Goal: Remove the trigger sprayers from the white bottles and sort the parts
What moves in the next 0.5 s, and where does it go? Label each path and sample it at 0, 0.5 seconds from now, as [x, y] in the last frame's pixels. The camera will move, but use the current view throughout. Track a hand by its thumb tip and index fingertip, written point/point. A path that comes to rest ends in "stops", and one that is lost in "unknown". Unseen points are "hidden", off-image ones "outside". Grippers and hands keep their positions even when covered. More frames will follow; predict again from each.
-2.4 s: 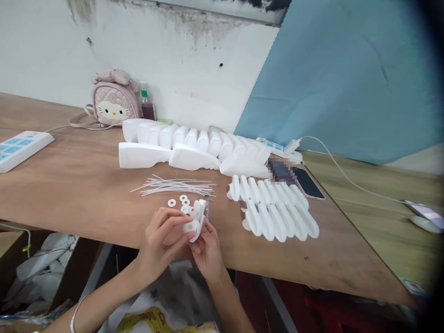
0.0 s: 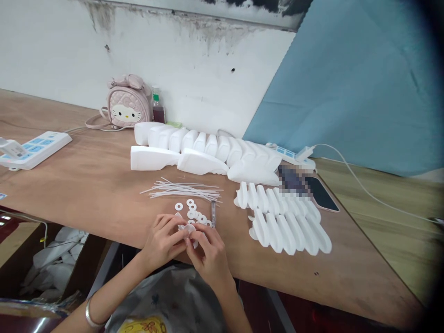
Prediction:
right hand: [191, 243]/[186, 239] [195, 249]/[195, 225]

